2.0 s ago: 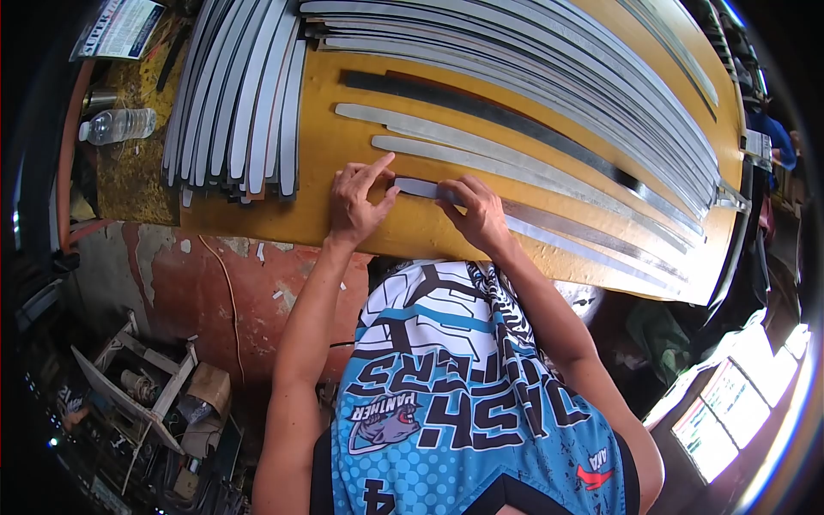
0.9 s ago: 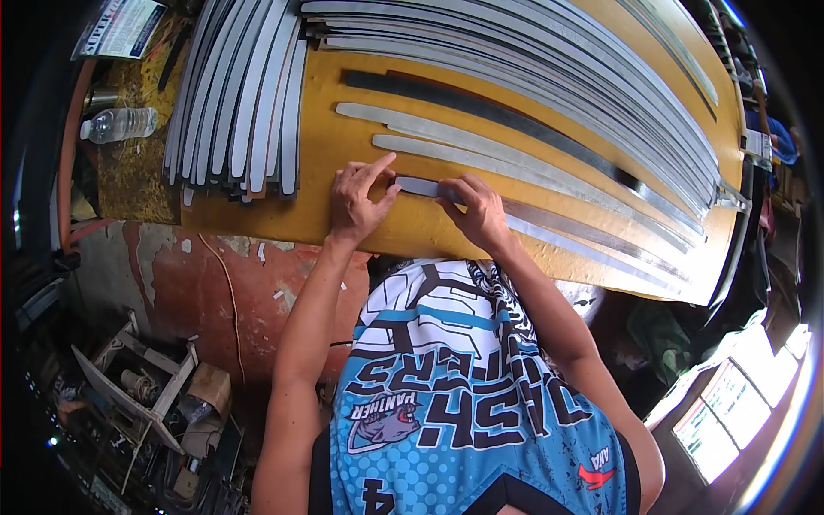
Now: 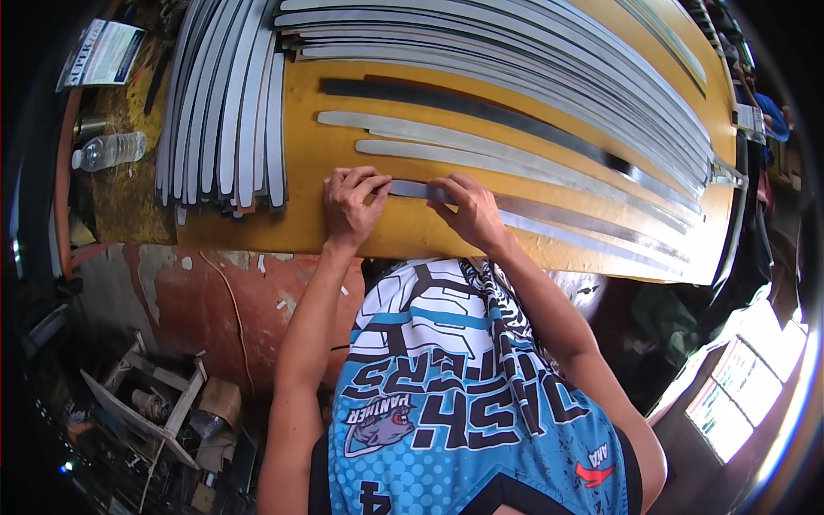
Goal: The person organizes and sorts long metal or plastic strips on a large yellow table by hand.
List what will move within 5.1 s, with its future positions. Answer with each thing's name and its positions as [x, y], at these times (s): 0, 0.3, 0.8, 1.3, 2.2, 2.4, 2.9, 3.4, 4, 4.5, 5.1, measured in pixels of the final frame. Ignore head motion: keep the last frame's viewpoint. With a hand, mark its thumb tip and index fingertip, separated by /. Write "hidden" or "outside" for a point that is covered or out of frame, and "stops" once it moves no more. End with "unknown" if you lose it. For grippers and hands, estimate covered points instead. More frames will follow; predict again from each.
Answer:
light gray lining strip: [556, 233] [564, 233] [571, 233] [572, 234] [577, 235] [579, 236] [582, 237] [586, 239] [589, 242] [594, 244] [623, 246]
left hand: [387, 186]/[386, 179] [386, 187]/[388, 180] [395, 194]/[403, 182] [409, 197]/[411, 182] [423, 199]/[428, 185] [437, 202]/[447, 188] [451, 203]/[454, 190] [458, 206]/[460, 192] [470, 210]/[476, 197] [510, 214]/[516, 204] [514, 215]/[517, 203]
right hand: [431, 204]/[434, 190] [462, 211]/[462, 194] [496, 212]/[502, 200] [499, 213]/[507, 200] [511, 213]/[518, 202] [511, 214]/[519, 203] [516, 216]/[523, 204] [521, 219]/[528, 206] [526, 220]/[530, 210] [535, 223]/[541, 208] [581, 235]/[587, 225]

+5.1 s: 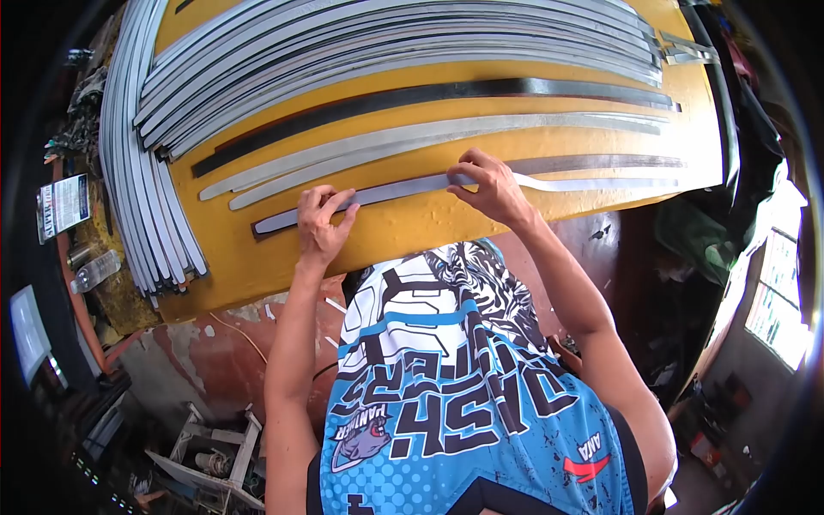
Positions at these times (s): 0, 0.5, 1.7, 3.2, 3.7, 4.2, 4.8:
light gray lining strip: [519, 179] [519, 178] [518, 176] [499, 171] [500, 171] [499, 172] [513, 170]
left hand: [354, 206]/[350, 193] [354, 206]/[351, 193] [376, 204]/[379, 190] [432, 191]/[430, 177] [430, 191]/[429, 178] [429, 191]/[428, 178] [493, 180]/[494, 169]
right hand: [452, 190]/[453, 175] [452, 188]/[453, 175] [452, 187]/[453, 175] [510, 180]/[512, 166] [510, 179]/[511, 167] [510, 179]/[510, 168] [504, 177]/[503, 166]

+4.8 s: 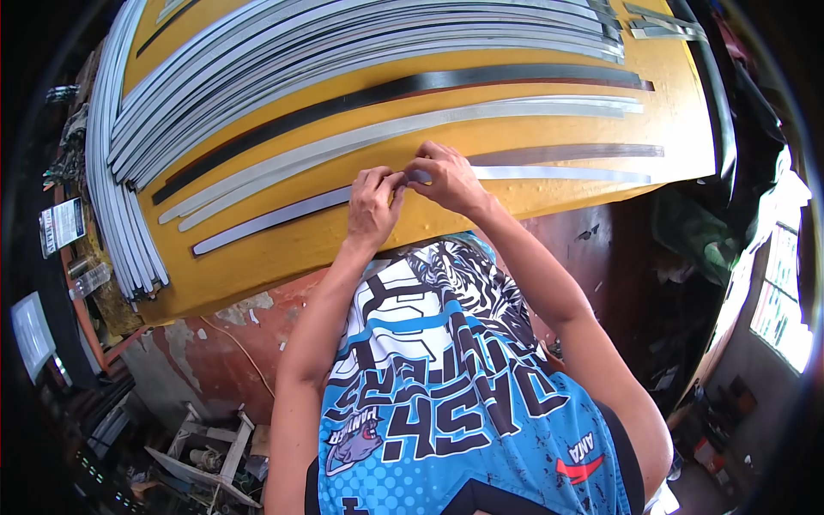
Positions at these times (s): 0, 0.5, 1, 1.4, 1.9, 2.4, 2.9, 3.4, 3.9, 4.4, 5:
light gray lining strip: [420, 175] [438, 171] [437, 171] [434, 172] [431, 172] [429, 171] [464, 164] [470, 164] [467, 164] [469, 164] [460, 165]
left hand: [397, 188]/[397, 177] [399, 186]/[399, 173] [406, 185]/[400, 174] [406, 186]/[401, 174] [404, 186]/[400, 174] [407, 184]/[408, 171] [451, 174]/[452, 162] [460, 174]/[455, 161] [458, 174]/[454, 162] [459, 175]/[457, 162] [508, 168]/[514, 157]
right hand: [410, 183]/[408, 172] [473, 174]/[470, 161] stops

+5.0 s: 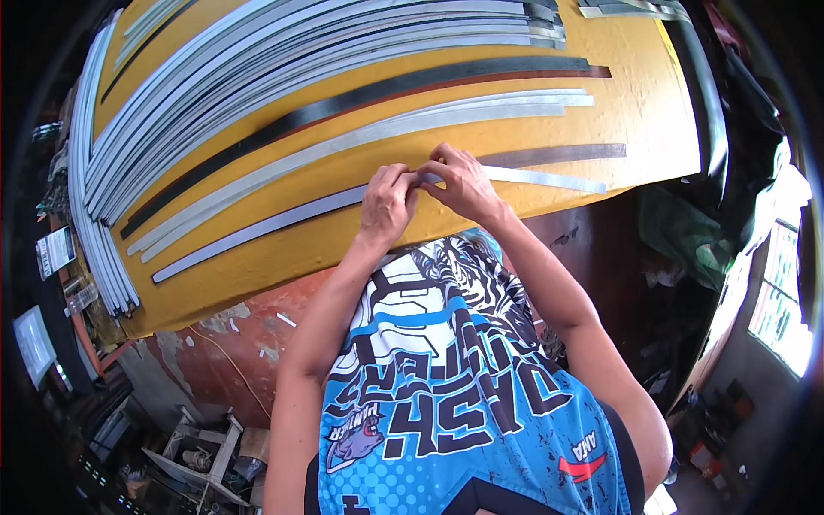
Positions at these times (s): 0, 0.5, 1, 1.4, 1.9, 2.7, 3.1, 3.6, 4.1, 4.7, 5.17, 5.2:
light gray lining strip: [354, 196] [361, 194] [362, 194] [362, 195] [365, 192] [410, 181] [416, 179] stops
left hand: [409, 192]/[414, 179] [416, 187]/[416, 173] [417, 187]/[415, 174] [416, 187]/[414, 172] [418, 190]/[422, 176] [473, 172]/[475, 160] [476, 173]/[475, 160] [477, 174]/[475, 161] [478, 173]/[475, 161] [519, 162]/[521, 154] [525, 166]/[525, 154] [525, 166]/[525, 155]
right hand: [425, 186]/[423, 172] [487, 176]/[489, 161] [486, 176]/[488, 163] [486, 174]/[486, 161] [485, 173]/[486, 161] [531, 169]/[532, 156] [530, 167]/[531, 154] [531, 166]/[531, 155] [531, 166]/[531, 156] [540, 163]/[539, 144] [570, 164]/[571, 152] [569, 164]/[570, 153]

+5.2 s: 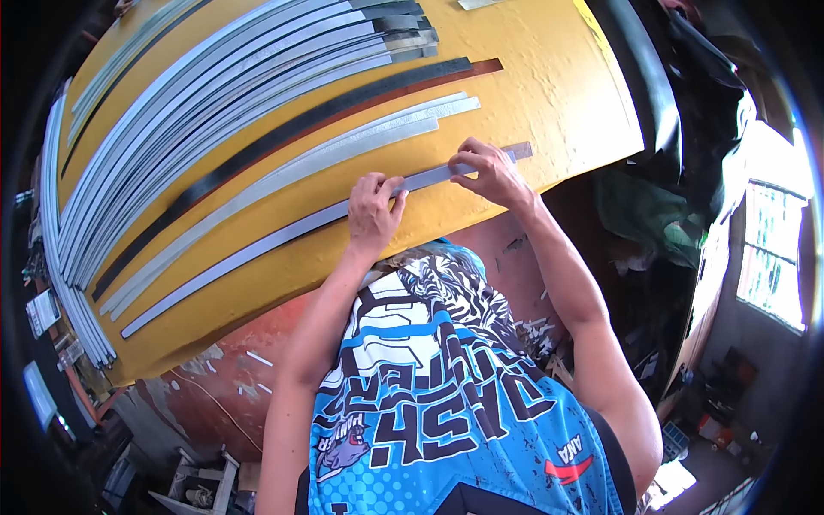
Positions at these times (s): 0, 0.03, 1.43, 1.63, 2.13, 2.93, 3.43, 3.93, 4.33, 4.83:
light gray lining strip: [291, 232] [292, 232] [302, 226] [302, 227] [303, 226] [322, 217] stops
left hand: [403, 194]/[399, 182] [403, 194]/[400, 183] [401, 195]/[396, 183] [401, 194]/[396, 182] [402, 197]/[408, 184] [445, 180]/[443, 169] stops

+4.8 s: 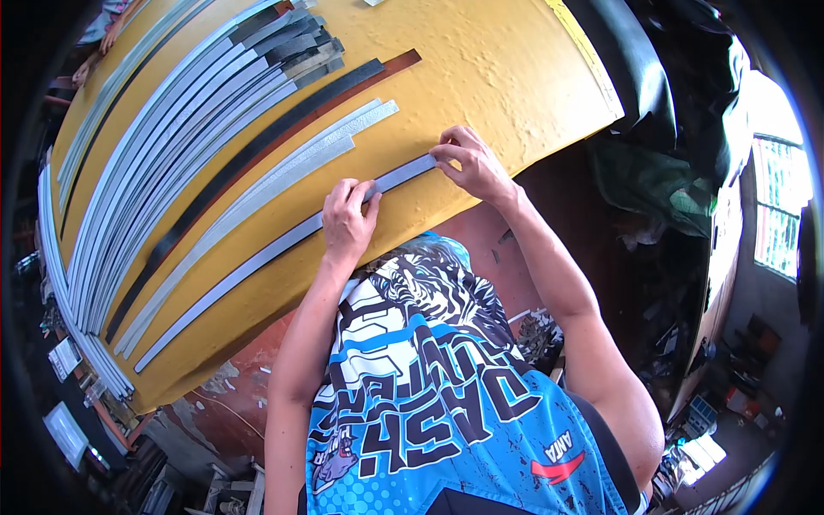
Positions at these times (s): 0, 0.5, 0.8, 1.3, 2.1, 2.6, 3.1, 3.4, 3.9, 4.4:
light gray lining strip: [266, 254] [265, 255] [266, 255] [262, 257] [244, 274] [219, 296] [223, 294] [214, 299] [211, 302] [80, 238]
brown backing strip: [269, 260] [269, 260] [269, 260] [269, 260] [269, 260] [269, 260] [269, 260] [270, 268] [268, 271] [133, 188]
left hand: [377, 196]/[371, 184] [388, 199]/[393, 178] [433, 188]/[433, 157] [413, 222]/[392, 176] [249, 305]/[213, 290] [168, 359]/[148, 353] [153, 365]/[139, 363] [141, 359]/[136, 363] [141, 364]/[145, 361] [61, 321]/[63, 319]
right hand: [439, 164]/[434, 155] [438, 164]/[433, 156] [440, 161]/[432, 150] [394, 217]/[399, 173] [398, 198]/[421, 158] [430, 162]/[466, 136] [451, 154]/[476, 134] [418, 146]/[436, 156] [415, 127]/[419, 142] outside

